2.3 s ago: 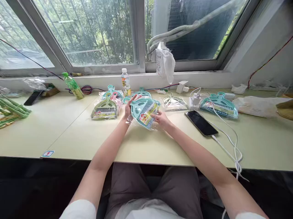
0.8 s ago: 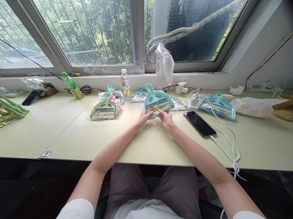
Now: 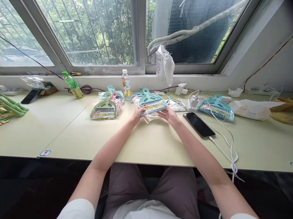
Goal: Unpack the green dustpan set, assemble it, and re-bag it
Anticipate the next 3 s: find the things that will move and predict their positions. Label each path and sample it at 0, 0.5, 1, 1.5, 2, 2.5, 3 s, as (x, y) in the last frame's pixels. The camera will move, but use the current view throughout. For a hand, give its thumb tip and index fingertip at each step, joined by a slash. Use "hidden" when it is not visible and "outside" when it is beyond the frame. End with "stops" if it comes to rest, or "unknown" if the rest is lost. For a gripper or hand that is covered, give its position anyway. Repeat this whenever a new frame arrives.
bagged teal dustpan set: (152, 103) (147, 105) (149, 106) (153, 106) (153, 105) (154, 106) (158, 104)
left hand: (147, 109)/(145, 106) (139, 109)/(139, 105) (143, 109)/(143, 108) (146, 113)/(145, 112) (148, 115)/(149, 113) (148, 112)/(149, 111) (154, 113)/(153, 107)
right hand: (165, 104)/(162, 106) (160, 111)/(157, 105) (161, 107)/(160, 105) (165, 105)/(161, 104) (165, 105)/(163, 102) (165, 107)/(163, 105) (169, 105)/(169, 102)

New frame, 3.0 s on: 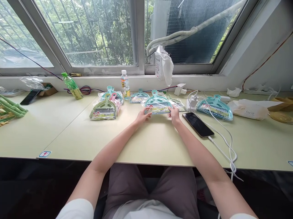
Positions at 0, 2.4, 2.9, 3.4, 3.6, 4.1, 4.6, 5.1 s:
bagged teal dustpan set: (157, 104) (152, 105) (151, 105) (153, 108) (152, 108) (158, 108) (169, 105) (167, 103)
left hand: (154, 114)/(152, 108) (150, 110)/(137, 101) (143, 108)/(139, 102) (142, 110)/(140, 105) (142, 110)/(140, 105) (148, 110)/(145, 106) (149, 111)/(147, 107) (150, 113)/(151, 112)
right hand: (168, 106)/(168, 103) (157, 110)/(161, 107) unknown

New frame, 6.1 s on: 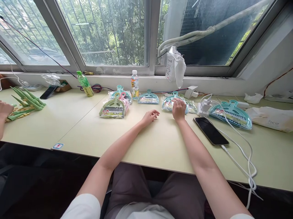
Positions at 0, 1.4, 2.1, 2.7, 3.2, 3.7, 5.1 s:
green dustpan: (114, 107) (139, 106) (156, 109) (150, 109) (150, 103) (156, 106) (151, 114)
green brush with gray bristles: (113, 109) (139, 107) (156, 111) (151, 111) (150, 104) (156, 106) (153, 113)
clear plastic bag: (113, 109) (138, 107) (156, 111) (150, 111) (150, 104) (155, 106) (147, 111)
colorful paper label: (112, 114) (135, 112) (157, 119) (151, 118) (152, 110) (159, 112) (158, 115)
left hand: (156, 114)/(159, 114) (149, 110)/(155, 106) (153, 105)/(148, 95) (144, 105)/(142, 105) (140, 103)/(140, 102) (143, 103)/(143, 103) (142, 103)/(140, 103)
right hand: (175, 104)/(171, 101) (156, 114)/(154, 110) (164, 107)/(163, 105) (164, 109)/(164, 104) (157, 110)/(155, 113) (161, 109)/(164, 110) (159, 112)/(161, 109)

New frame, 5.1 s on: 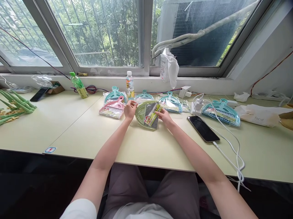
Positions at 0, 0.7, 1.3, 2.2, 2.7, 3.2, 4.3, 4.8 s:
green dustpan: (146, 114) (155, 107) (153, 108) (162, 116) (162, 121) (159, 116) (145, 130) (145, 130)
green brush with gray bristles: (148, 114) (156, 107) (155, 108) (162, 119) (163, 124) (181, 118) (171, 129) (171, 129)
clear plastic bag: (143, 112) (125, 106) (116, 108) stops
colorful paper label: (153, 115) (161, 111) (159, 111) (183, 111) (192, 133) stops
left hand: (138, 103)/(136, 104) (113, 105)/(111, 101) (145, 107)/(144, 106) (155, 110)/(157, 111) (161, 113)/(162, 110) (153, 108)/(155, 108) (143, 110)/(138, 116) (142, 110)/(138, 116)
right hand: (154, 112)/(156, 110) (161, 108)/(165, 106) (159, 109)/(162, 108) (174, 111)/(171, 110) (162, 116)/(164, 117) (180, 109)/(175, 113) (172, 117)/(172, 120) (176, 112)/(177, 116)

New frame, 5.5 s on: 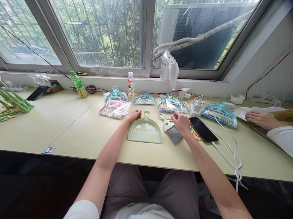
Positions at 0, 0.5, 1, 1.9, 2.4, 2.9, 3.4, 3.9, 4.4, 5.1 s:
green dustpan: (145, 131) (145, 131) (146, 130) (169, 140) (170, 140) (170, 139) (169, 137) (170, 137) (170, 136) (169, 127)
green brush with gray bristles: (171, 130) (171, 130) (172, 129) (170, 132) (171, 135) (169, 136) (169, 137) (170, 137) (170, 136) (168, 128)
left hand: (144, 111)/(140, 117) (144, 111)/(141, 117) (147, 116)/(141, 119) (159, 126)/(162, 119) (157, 124)/(159, 120) (158, 124)/(159, 117) (158, 123)/(163, 122) (156, 123)/(160, 126) (156, 123)/(159, 125) (162, 116)/(165, 117)
right hand: (172, 115)/(173, 119) (167, 122)/(169, 122) (171, 123)/(172, 119) (168, 122)/(169, 119) (167, 123)/(166, 120) (167, 127)/(167, 124) (164, 127)/(165, 126) (163, 127)/(163, 126) (163, 127)/(163, 126) (167, 119)/(168, 120)

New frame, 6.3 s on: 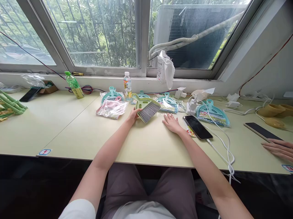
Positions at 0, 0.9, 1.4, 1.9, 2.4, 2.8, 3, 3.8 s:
green dustpan: (147, 109) (147, 110) (147, 110) (147, 110) (147, 110) (157, 110) stops
green brush with gray bristles: (148, 110) (148, 112) (148, 112) (148, 112) (148, 112) (158, 111) stops
colorful paper label: (191, 133) (179, 121) (175, 120) (158, 129) (156, 126) (165, 113) (163, 114) (161, 114)
left hand: (143, 110)/(141, 106) (143, 110)/(143, 107) (144, 110)/(143, 107) (144, 110)/(143, 107) (146, 113)/(144, 107) (155, 111)/(154, 108) (156, 112)/(154, 109) (157, 117)/(154, 108)
right hand: (163, 121)/(164, 115) (171, 127)/(173, 119) (166, 128)/(165, 119) (167, 128)/(159, 121) (162, 124)/(160, 123) (166, 112)/(167, 113) (166, 111)/(168, 112) (163, 113)/(163, 113)

